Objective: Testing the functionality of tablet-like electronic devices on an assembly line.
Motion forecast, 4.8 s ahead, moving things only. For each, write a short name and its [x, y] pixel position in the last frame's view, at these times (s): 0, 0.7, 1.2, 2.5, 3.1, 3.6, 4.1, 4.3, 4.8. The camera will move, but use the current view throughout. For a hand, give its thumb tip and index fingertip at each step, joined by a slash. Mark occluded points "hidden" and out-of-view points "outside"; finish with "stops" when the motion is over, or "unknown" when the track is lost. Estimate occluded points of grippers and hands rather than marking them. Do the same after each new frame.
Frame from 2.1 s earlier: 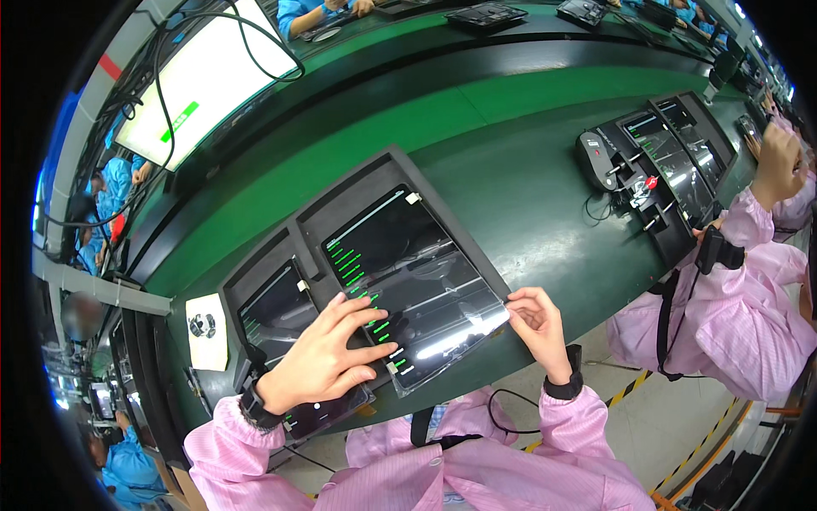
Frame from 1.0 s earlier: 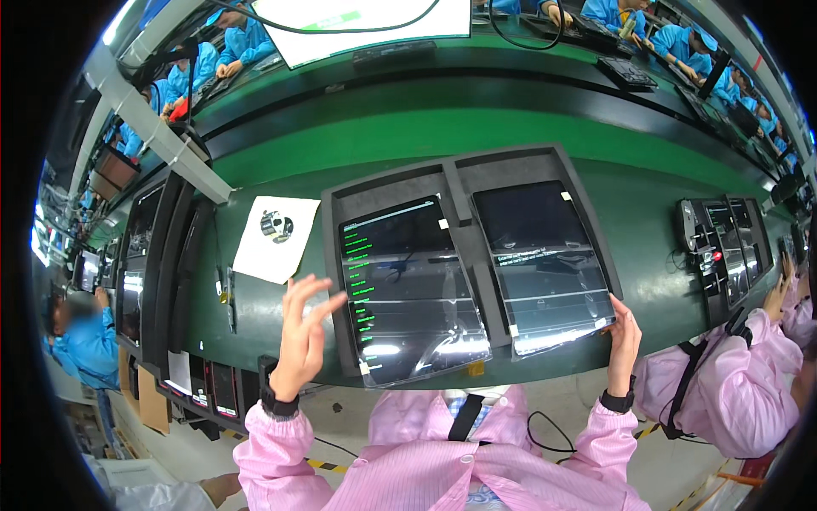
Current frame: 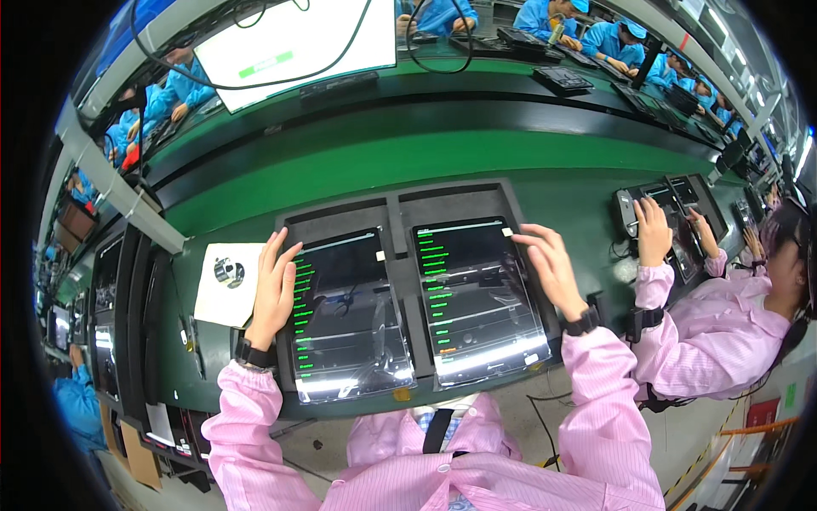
left hand: [293, 264]/[298, 245] [293, 266]/[298, 247] [287, 258]/[293, 242] [414, 210]/[409, 211] [274, 321]/[289, 294] unknown
right hand: [531, 249]/[519, 237] [502, 322]/[480, 311] [516, 237]/[511, 220] [537, 367]/[547, 337] [462, 370]/[449, 353] [466, 368]/[451, 354] [465, 368]/[449, 352] [472, 363]/[460, 344] [530, 242]/[527, 224]

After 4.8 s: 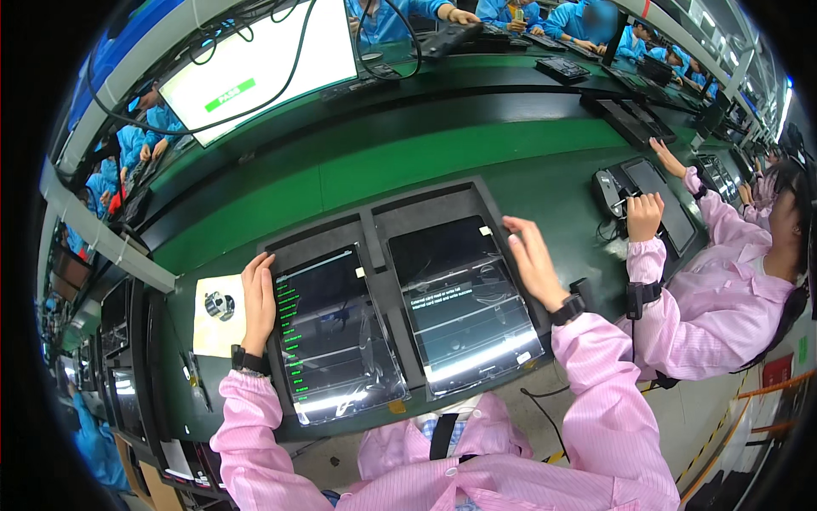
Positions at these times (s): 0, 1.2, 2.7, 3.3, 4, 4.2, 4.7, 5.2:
left hand: [268, 271]/[273, 259] [276, 276]/[283, 260] [353, 414]/[367, 394] [338, 399]/[354, 373] [306, 346]/[317, 331] [303, 347]/[313, 331] [343, 336]/[353, 323] [375, 367]/[383, 330]
right hand: [511, 237]/[506, 219] [454, 261]/[445, 263] [526, 336]/[525, 275] [522, 345]/[522, 282] [504, 303]/[494, 290] [487, 302]/[481, 297] [511, 297]/[502, 288] [545, 304]/[537, 299]

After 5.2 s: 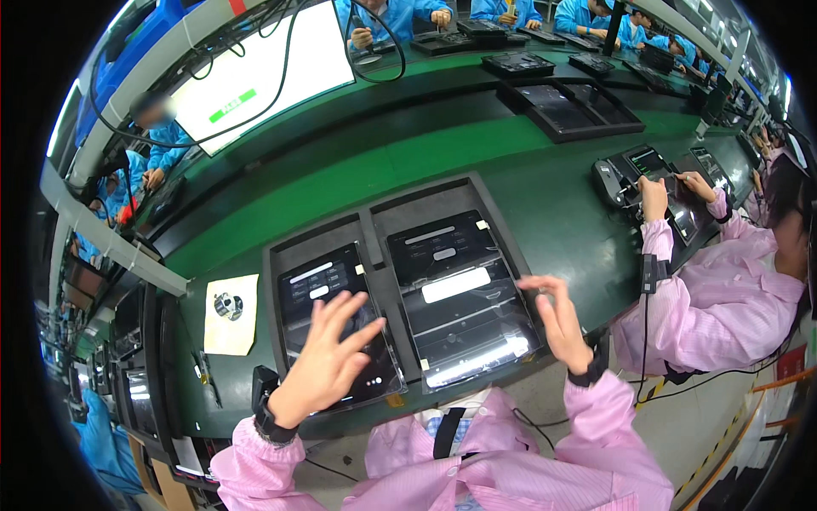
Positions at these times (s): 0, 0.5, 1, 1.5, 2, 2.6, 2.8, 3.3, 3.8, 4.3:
black foam two-slot tray: [384, 289] [384, 289] [384, 289] [387, 305] [342, 158] [335, 147] [330, 127] stops
black tablet with protective film: [460, 298] [462, 295] [462, 304] [458, 296] [399, 170] [372, 167] [357, 172] [335, 167] [280, 191] outside
black tablet with protective film: [336, 327] [336, 327] [339, 340] [330, 330] [298, 181] [278, 147] stops
small yellow test dongle: [528, 356] [528, 356] [412, 400] [480, 329] [388, 172] [449, 186] [529, 259] [525, 263] [618, 184] [601, 229]
small yellow test dongle: [396, 400] [394, 397] [393, 393] [490, 329] [396, 168] [461, 178] [542, 255] [539, 259] [633, 178] [619, 220]
left hand: [370, 359]/[380, 324] [460, 375]/[464, 333] [378, 388]/[380, 348] [388, 386]/[382, 342] [332, 227]/[334, 199] [371, 165]/[339, 167] [344, 152]/[320, 169] [318, 159]/[319, 151] unknown
right hand: [544, 296]/[536, 291] [528, 365]/[517, 374] [399, 392]/[389, 393] [483, 337]/[489, 334] [398, 185]/[404, 182] [460, 202]/[456, 204] [532, 272]/[523, 270] [529, 280]/[523, 276] [616, 211]/[603, 211] [601, 250]/[591, 255]

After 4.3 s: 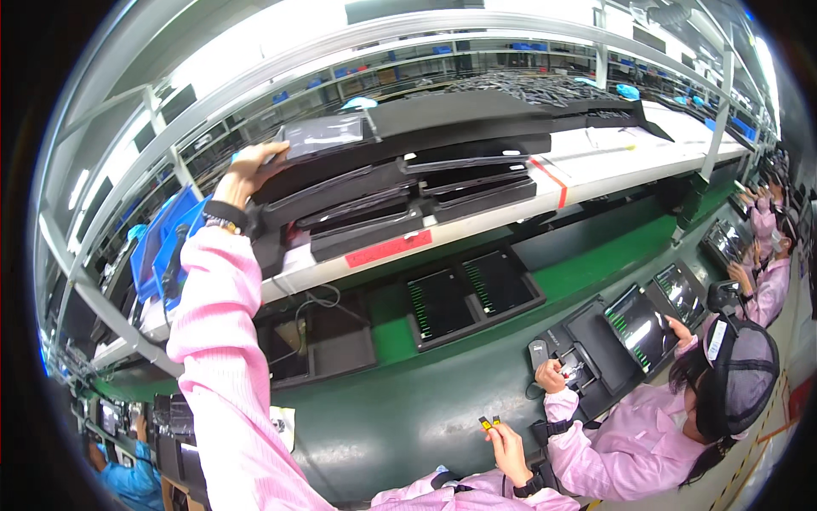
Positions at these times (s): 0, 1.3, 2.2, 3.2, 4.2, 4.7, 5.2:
black tablet with protective film: [319, 135] [326, 159] hidden hidden hidden hidden hidden
small yellow test dongle: [485, 424] [532, 303] [534, 412] [497, 451] [484, 422] [490, 418] [495, 426]
small yellow test dongle: [495, 422] hidden hidden [502, 450] [491, 423] [495, 417] [498, 425]
black foam two-slot tray: [472, 296] [453, 326] [437, 414] [412, 425] stops
black tablet with protective film: [440, 304] [416, 334] [391, 429] [376, 448] stops
black tablet with protective film: [499, 282] [486, 315] [477, 406] [446, 415] stops
left hand: [276, 135]/[282, 141] [380, 333]/[387, 348] [314, 452]/[310, 443] [402, 431]/[410, 426] [403, 447]/[392, 439] [419, 432]/[416, 415] [408, 425]/[413, 425]
right hand: [492, 430]/[487, 431] [532, 299]/[534, 304] [533, 416]/[534, 418] [497, 458]/[490, 456] [487, 429]/[485, 429] [493, 424]/[490, 427] [500, 431]/[492, 436]

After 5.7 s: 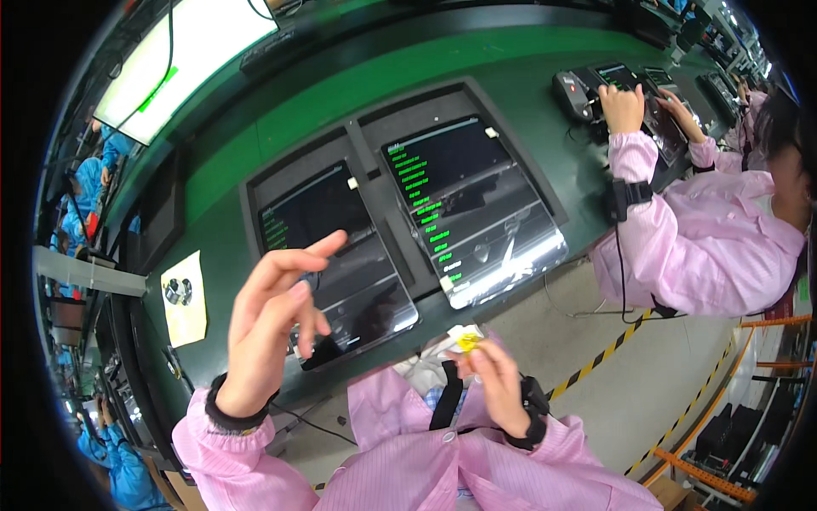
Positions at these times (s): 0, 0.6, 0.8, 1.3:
small yellow test dongle: [467, 341] [421, 334] [418, 336] [413, 339]
small yellow test dongle: [475, 337] [431, 331] [429, 336] [424, 335]
left hand: [295, 290]/[318, 266] [256, 357]/[274, 338] [260, 359]/[280, 339] [300, 366]/[317, 342]
right hand: [472, 351]/[459, 360] [427, 348]/[411, 347] [426, 350]/[410, 352] [418, 350]/[403, 353]

